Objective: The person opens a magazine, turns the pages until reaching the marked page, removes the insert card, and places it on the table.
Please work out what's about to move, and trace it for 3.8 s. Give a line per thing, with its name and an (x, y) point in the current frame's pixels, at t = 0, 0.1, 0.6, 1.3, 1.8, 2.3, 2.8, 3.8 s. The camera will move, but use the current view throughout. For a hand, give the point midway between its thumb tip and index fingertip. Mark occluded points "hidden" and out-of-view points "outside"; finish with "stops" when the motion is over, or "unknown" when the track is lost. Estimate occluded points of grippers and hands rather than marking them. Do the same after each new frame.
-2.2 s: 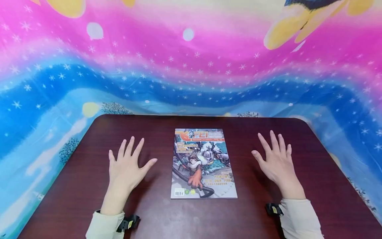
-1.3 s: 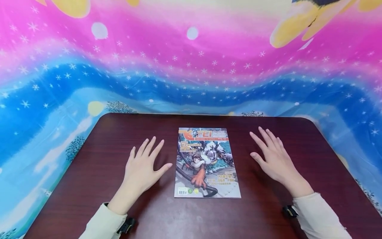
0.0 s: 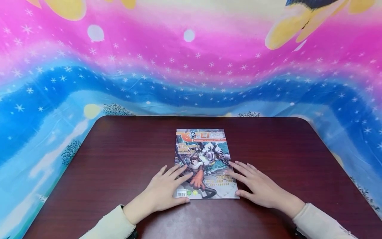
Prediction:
illustrated magazine: (203, 162) (203, 162) (203, 163) (203, 162) (204, 161) (203, 161) (199, 162) (179, 161)
left hand: (193, 187) (194, 188) (193, 190) (207, 186) (222, 174) (211, 166) (174, 152) (123, 175)
right hand: (232, 183) (231, 185) (231, 187) (229, 176) (223, 169) (228, 160) (231, 178) (233, 186)

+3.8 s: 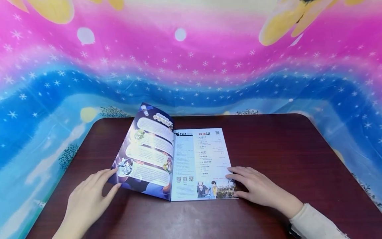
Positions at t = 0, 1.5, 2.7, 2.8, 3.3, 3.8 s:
left hand: (120, 178) (143, 184) (206, 173) (207, 171) (192, 162) (160, 163)
right hand: (232, 186) (230, 179) (213, 164) (212, 163) (217, 155) (224, 169)

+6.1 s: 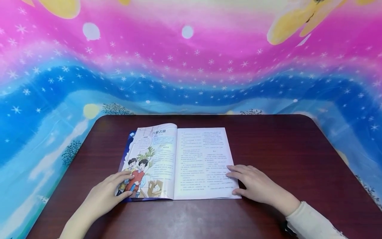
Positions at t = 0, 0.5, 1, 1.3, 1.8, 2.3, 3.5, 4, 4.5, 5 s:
left hand: (134, 185) (133, 187) (140, 184) (152, 179) (191, 176) (206, 171) (142, 170) (129, 176) (128, 185) (131, 188)
right hand: (232, 185) (231, 180) (227, 172) (223, 168) (213, 166) (208, 165) (226, 176) (232, 183) unknown

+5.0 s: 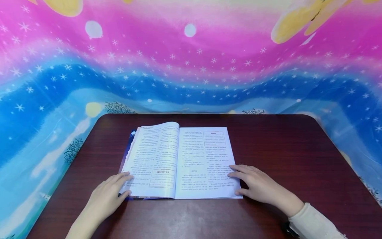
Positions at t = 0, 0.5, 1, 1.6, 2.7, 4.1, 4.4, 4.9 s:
left hand: (132, 186) (133, 187) (134, 186) (159, 177) (190, 167) (129, 171) (127, 177) (128, 182)
right hand: (234, 186) (232, 179) (228, 171) (217, 163) (208, 157) (233, 181) (236, 185) (236, 186)

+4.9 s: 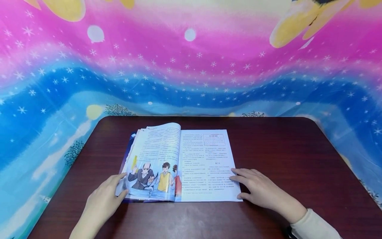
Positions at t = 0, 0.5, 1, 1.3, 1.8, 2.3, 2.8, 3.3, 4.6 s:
left hand: (128, 185) (130, 184) (139, 185) (138, 185) (140, 185) (165, 176) (202, 171) (194, 162) (125, 174)
right hand: (236, 189) (236, 189) (236, 187) (234, 183) (230, 173) (220, 167) (207, 163) (206, 156) (235, 183)

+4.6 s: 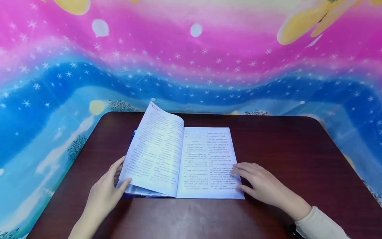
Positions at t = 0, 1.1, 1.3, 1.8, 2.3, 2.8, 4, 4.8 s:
left hand: (128, 170) (131, 182) (132, 182) (132, 182) (133, 182) (166, 175) (205, 165) (157, 159)
right hand: (237, 181) (235, 186) (235, 187) (234, 184) (231, 175) (221, 164) (214, 158) (226, 167)

